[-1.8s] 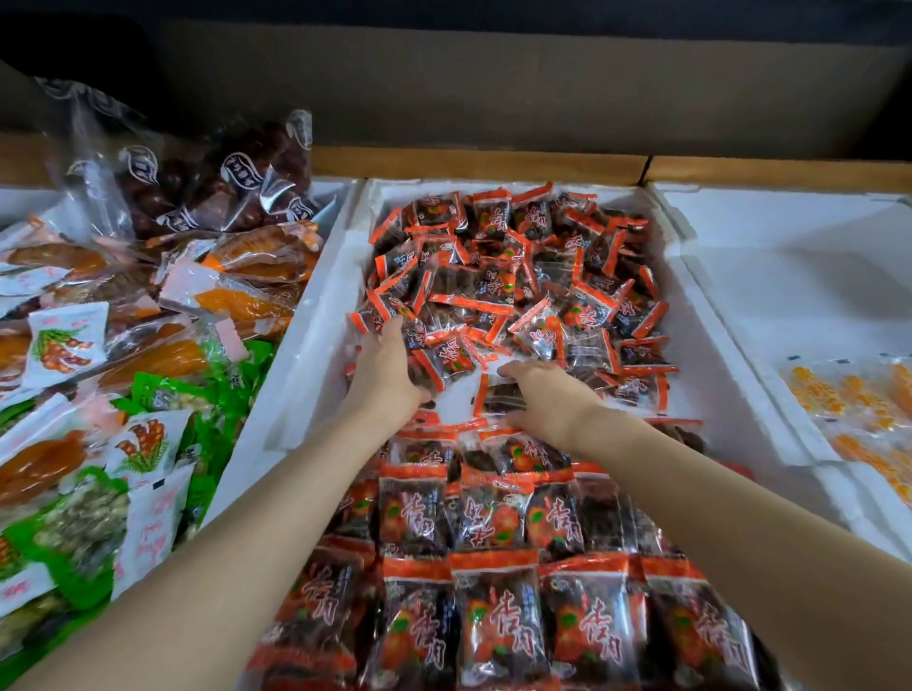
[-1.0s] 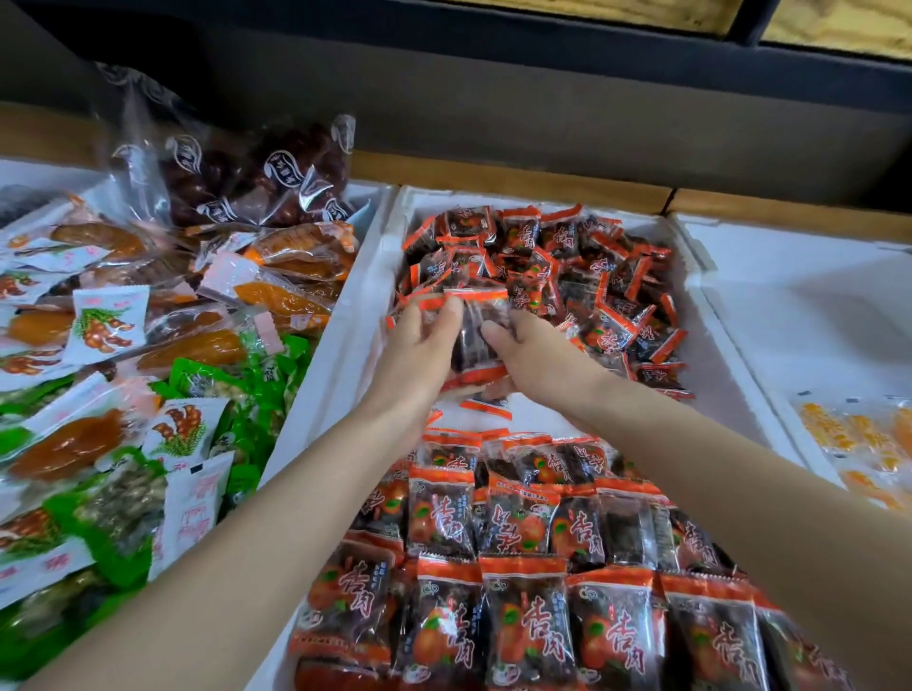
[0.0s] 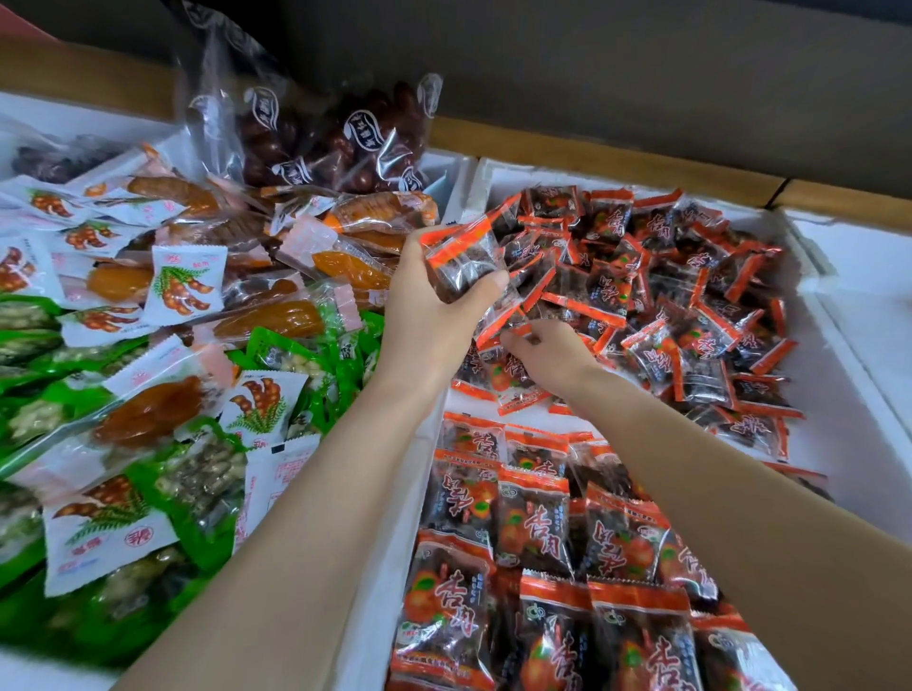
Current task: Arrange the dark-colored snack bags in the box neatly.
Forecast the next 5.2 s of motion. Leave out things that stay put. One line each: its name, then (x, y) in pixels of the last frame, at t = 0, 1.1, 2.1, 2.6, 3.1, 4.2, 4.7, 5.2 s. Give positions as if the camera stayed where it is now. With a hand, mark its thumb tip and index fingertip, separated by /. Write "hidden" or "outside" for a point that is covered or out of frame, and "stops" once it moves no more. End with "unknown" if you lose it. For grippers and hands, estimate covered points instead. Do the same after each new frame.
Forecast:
dark snack packet with orange edges: (509, 373) (537, 401) (572, 401) hidden hidden hidden hidden (531, 400)
dark snack packet with orange edges: (460, 259) (481, 271) (538, 318) (552, 357) (566, 336) (623, 342) (635, 361) (689, 412)
dark snack packet with orange edges: (469, 269) (487, 280) (543, 327) (595, 361) (619, 396) (627, 408) hidden hidden
dark snack packet with orange edges: hidden hidden hidden hidden hidden (689, 407) (688, 406) (865, 386)
left hand: (500, 273)/(468, 231) (520, 287)/(491, 250) (576, 332)/(539, 282) (590, 334)/(563, 312) (597, 335)/(576, 315) (648, 331)/(626, 346) (651, 351)/(648, 360) (715, 395)/(727, 379)
right hand: (502, 329)/(518, 350) (540, 413)/(529, 377) (578, 401)/(583, 370) (603, 380)/(601, 375) (642, 395)/(651, 422) (673, 431)/(680, 380) (684, 413)/(668, 357) (854, 377)/(869, 389)

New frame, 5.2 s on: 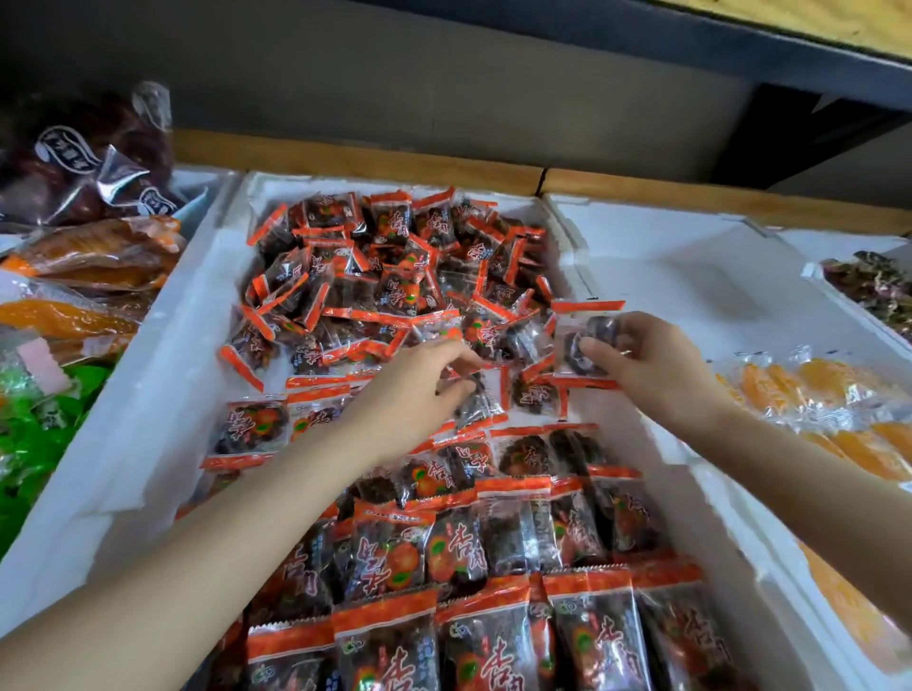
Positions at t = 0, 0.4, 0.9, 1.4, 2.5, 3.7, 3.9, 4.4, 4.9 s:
dark snack packet with orange edges: (587, 343) (606, 365) (612, 364) (632, 341) (551, 388) (561, 395) (557, 398) (558, 394) (559, 390)
dark snack packet with orange edges: (536, 393) (536, 393) (549, 397) (548, 364) (507, 314) (535, 398) (527, 401) (515, 397) (515, 397)
dark snack packet with orange edges: hidden hidden hidden hidden hidden (541, 336) (541, 336) (529, 329) (546, 277)
dark snack packet with orange edges: hidden hidden hidden hidden hidden hidden hidden (440, 331) (458, 277)
left hand: (476, 377)/(488, 360) (550, 400)/(554, 354) (551, 411)/(545, 351) (543, 361)/(542, 339) (502, 322)/(501, 315) (517, 412)/(530, 386) (499, 403)/(528, 378) (468, 347)/(434, 299) (482, 280)/(482, 275)
right hand: (578, 337)/(591, 345) (601, 354)/(616, 351) (606, 348)/(612, 340) (634, 314)/(645, 317) (537, 377)/(537, 363) (571, 403)/(550, 398) (573, 400)/(544, 379) (517, 356)/(544, 308) (538, 290)/(544, 279)

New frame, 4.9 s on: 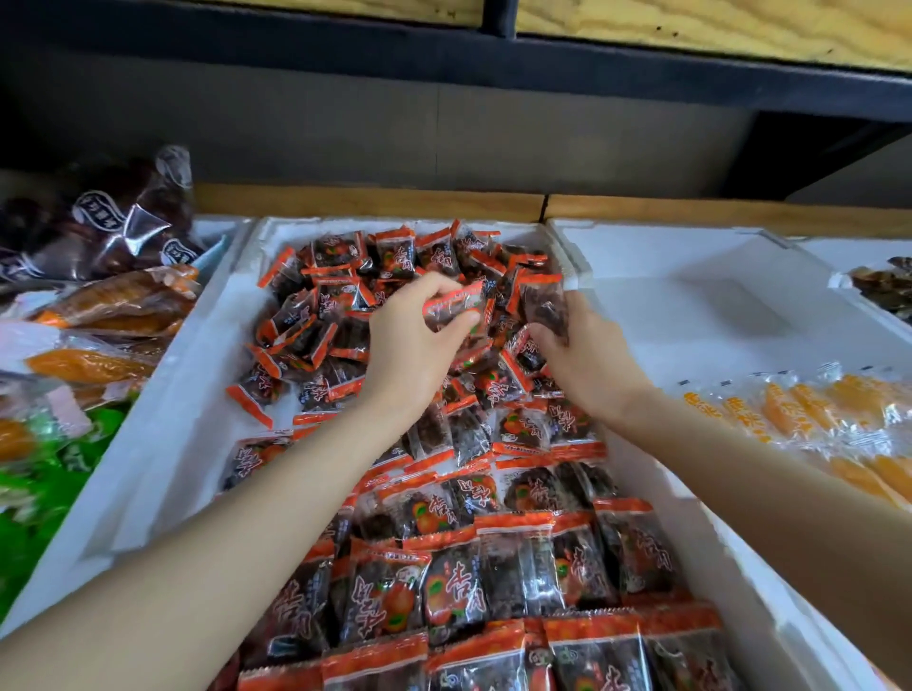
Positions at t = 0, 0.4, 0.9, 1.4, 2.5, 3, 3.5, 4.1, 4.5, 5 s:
dark snack packet with orange edges: (542, 305) (439, 392) (410, 411) (254, 486) hidden hidden (264, 497) (264, 497) hidden hidden
dark snack packet with orange edges: (455, 308) (378, 379) (289, 373) (207, 348) (329, 469) (321, 488) stops
dark snack packet with orange edges: hidden hidden hidden hidden hidden hidden (334, 330) (330, 325) (331, 308) (320, 401)
dark snack packet with orange edges: hidden hidden hidden hidden hidden hidden hidden (403, 318) (390, 342) (409, 430)
left hand: (474, 312)/(472, 307) (405, 362)/(407, 366) (307, 390)/(298, 351) (213, 360)/(201, 342) (237, 498)/(289, 456) (295, 447)/(304, 400) (350, 351)/(313, 292) (313, 321)/(308, 325) (326, 287)/(330, 298) (296, 345)/(301, 355)
right hand: (532, 319)/(539, 307) (423, 392)/(422, 330) (360, 412)/(376, 422) (234, 467)/(238, 481) (325, 452)/(351, 452) (333, 445)/(334, 397) (353, 377)/(356, 311) (409, 321)/(401, 322) (396, 327)/(393, 326) (407, 399)/(406, 427)

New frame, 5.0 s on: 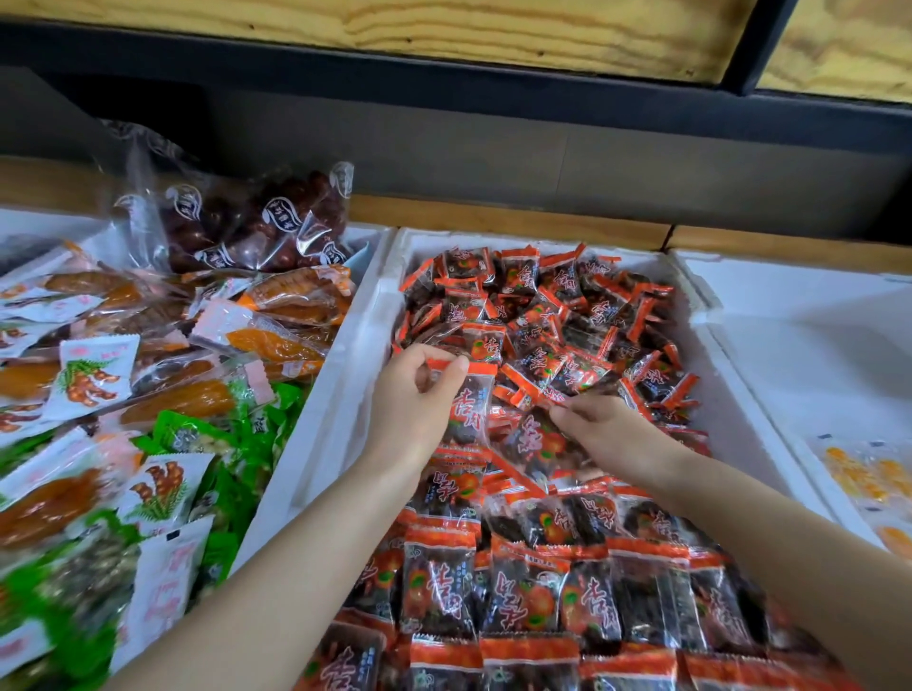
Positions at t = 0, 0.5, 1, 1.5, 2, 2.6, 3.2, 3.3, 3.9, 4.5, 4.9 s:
dark snack packet with orange edges: (465, 403) (457, 412) (510, 460) (521, 495) (516, 504) (510, 511) stops
dark snack packet with orange edges: (534, 442) (512, 507) (553, 481) (598, 452) (569, 496) (567, 514) stops
dark snack packet with orange edges: hidden hidden hidden hidden hidden hidden hidden hidden (566, 372) (565, 323) (609, 465)
dark snack packet with orange edges: hidden hidden hidden hidden hidden hidden hidden hidden (615, 402) (663, 362) (673, 492)
left hand: (458, 350)/(457, 360) (453, 357)/(456, 364) (525, 403)/(511, 418) (544, 486)/(555, 455) (517, 517)/(534, 461) (519, 512)/(535, 455) (548, 443)/(544, 401) (555, 447)/(548, 403) (568, 388)/(553, 343) (576, 336)/(554, 323) (635, 442)/(610, 422)
right hand: (545, 413)/(544, 439) (501, 461)/(497, 461) (523, 438)/(520, 431) (598, 431)/(593, 434) (566, 462)/(558, 465) (548, 519)/(527, 484) (563, 433)/(576, 389) (562, 435)/(562, 394) (604, 413)/(636, 373) (639, 359)/(644, 356) (671, 441)/(658, 453)

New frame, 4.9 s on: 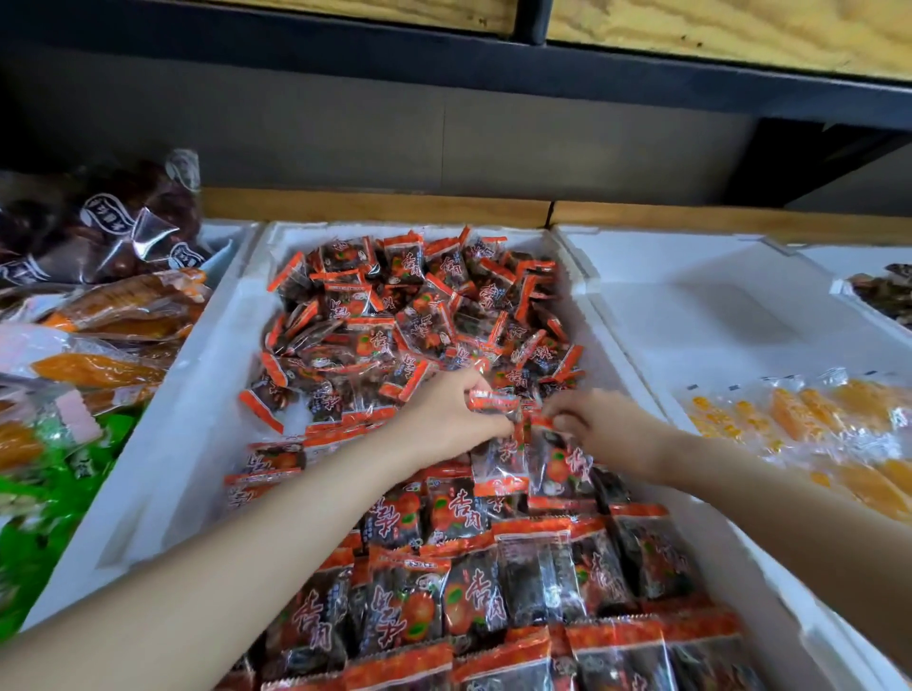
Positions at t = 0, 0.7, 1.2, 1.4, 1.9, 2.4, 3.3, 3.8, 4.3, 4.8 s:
dark snack packet with orange edges: (499, 447) (519, 484) stops
dark snack packet with orange edges: (564, 463) (556, 479) stops
dark snack packet with orange edges: hidden hidden (474, 359) (476, 357) (478, 347) (511, 367) (513, 400) (557, 406) (530, 422) (539, 433)
dark snack packet with orange edges: hidden hidden (539, 357) (533, 361) (518, 376) (582, 422) (591, 451) (605, 469) stops
left hand: (516, 421)/(494, 404) (523, 483)/(528, 435) (493, 371)/(454, 322) (485, 369)/(449, 330) (492, 357)/(464, 332) (540, 368)/(519, 367) (527, 393)/(514, 393) (558, 398)/(543, 356) (508, 420)/(502, 415) (523, 434)/(528, 410)
right hand: (555, 414)/(545, 427) (542, 462)/(525, 432) (538, 371)/(558, 323) (529, 378)/(557, 335) (507, 375)/(532, 375) (591, 414)/(602, 413) (583, 446)/(561, 381) (556, 408)/(541, 340) (535, 445)/(509, 374) (595, 402)/(546, 372)

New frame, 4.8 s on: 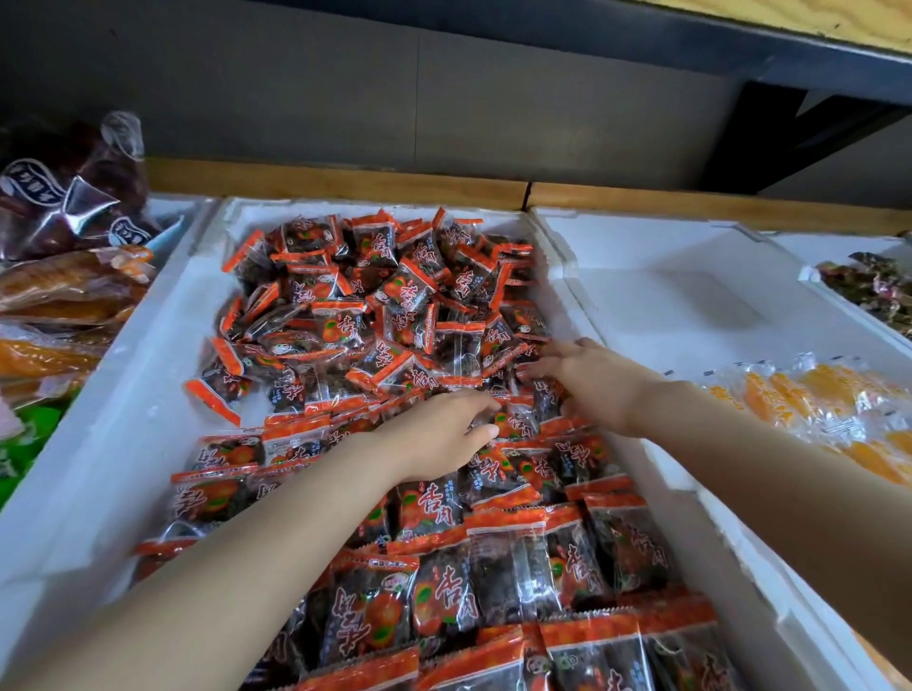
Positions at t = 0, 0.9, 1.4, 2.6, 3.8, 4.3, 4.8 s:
dark snack packet with orange edges: (459, 352) (463, 345) (462, 315) (465, 409) (463, 413) (463, 413) hidden
dark snack packet with orange edges: hidden (497, 338) (510, 312) (507, 406) hidden (512, 404) hidden
dark snack packet with orange edges: hidden hidden hidden hidden (377, 351) (412, 361) (286, 309)
dark snack packet with orange edges: hidden hidden hidden (444, 328) (417, 333) (477, 331) (400, 375)
left hand: (497, 422)/(503, 397) (468, 361)/(463, 299) (485, 334)/(467, 307) (481, 427)/(469, 374) (393, 329)/(384, 311) (417, 365)/(403, 341) (280, 295)/(262, 279)
right hand: (571, 388)/(522, 358) (490, 339)/(506, 313) (537, 304)/(528, 291) (494, 419)/(491, 376) (407, 343)/(423, 306) (469, 318)/(493, 303) (385, 342)/(405, 343)

